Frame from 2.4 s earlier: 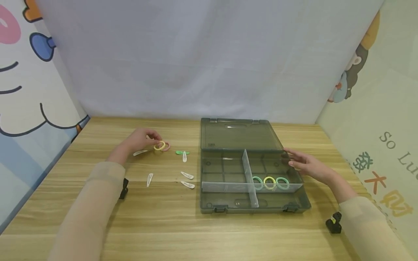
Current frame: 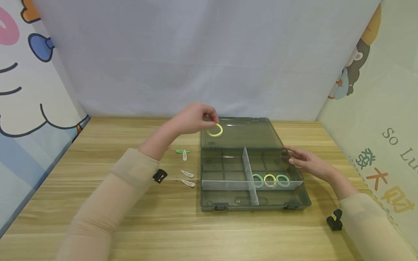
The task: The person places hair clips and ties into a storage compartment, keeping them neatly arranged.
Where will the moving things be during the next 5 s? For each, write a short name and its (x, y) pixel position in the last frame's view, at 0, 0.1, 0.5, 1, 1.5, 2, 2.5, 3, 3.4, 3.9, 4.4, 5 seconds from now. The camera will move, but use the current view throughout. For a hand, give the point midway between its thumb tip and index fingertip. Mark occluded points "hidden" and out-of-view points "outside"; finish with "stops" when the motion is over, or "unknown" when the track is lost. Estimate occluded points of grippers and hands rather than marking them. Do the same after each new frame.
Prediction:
yellow hair tie: (215, 130) (220, 130) (238, 134) (260, 146) (265, 158) (259, 164) (256, 168) stops
left hand: (213, 126) (217, 126) (236, 130) (257, 140) (263, 153) (258, 160) (255, 163) (257, 158) (257, 154) (246, 147) (228, 139) (194, 131)

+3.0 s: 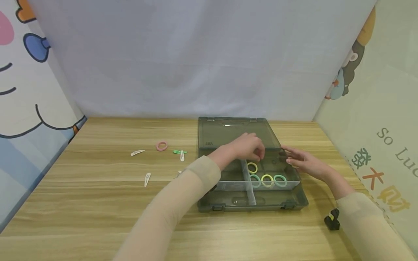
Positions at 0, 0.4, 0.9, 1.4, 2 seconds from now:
left hand: (255, 158) (254, 154) (243, 147) (226, 139) (191, 131)

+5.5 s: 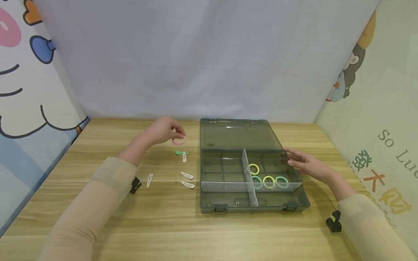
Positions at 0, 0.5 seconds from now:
pink hair tie: (179, 140) (193, 137)
left hand: (184, 137) (196, 134)

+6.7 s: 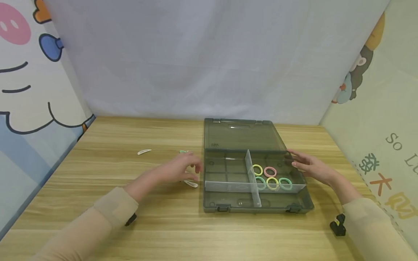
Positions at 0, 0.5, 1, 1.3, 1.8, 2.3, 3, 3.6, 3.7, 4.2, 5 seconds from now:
white snap hair clip: (191, 183) (192, 184) (192, 184) (193, 180) (198, 171) (215, 172) (232, 175) (244, 183) (244, 185) (243, 189) (242, 188)
left hand: (198, 174) (193, 182) (192, 182) (192, 177) (197, 169) (213, 170) (230, 173) (242, 179) (241, 181) (241, 183) (237, 178)

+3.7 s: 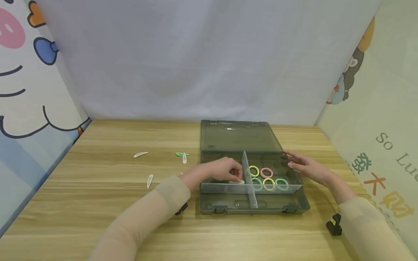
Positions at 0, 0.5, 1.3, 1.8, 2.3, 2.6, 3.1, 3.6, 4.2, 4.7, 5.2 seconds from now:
white snap hair clip: (150, 181) (150, 181) (150, 181) (150, 181) (150, 181) (150, 181) (150, 181) (150, 181) (153, 181) (157, 176) (166, 168)
left hand: (235, 178) (235, 181) (231, 175) (217, 168) (193, 165) (181, 167) (164, 172) (153, 178) (155, 178) (159, 173) (165, 167)

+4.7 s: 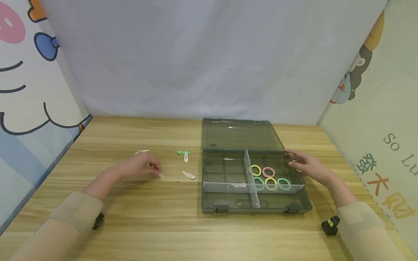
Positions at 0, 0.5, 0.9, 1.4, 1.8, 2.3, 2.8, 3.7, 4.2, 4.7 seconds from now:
white snap hair clip: (159, 175) (167, 167) (179, 162) (200, 153) (215, 153) (229, 160) (237, 168) (239, 177) stops
left hand: (161, 171) (167, 166) (179, 161) (197, 152) (211, 152) (225, 157) (233, 166) (235, 174) (234, 172) (231, 167)

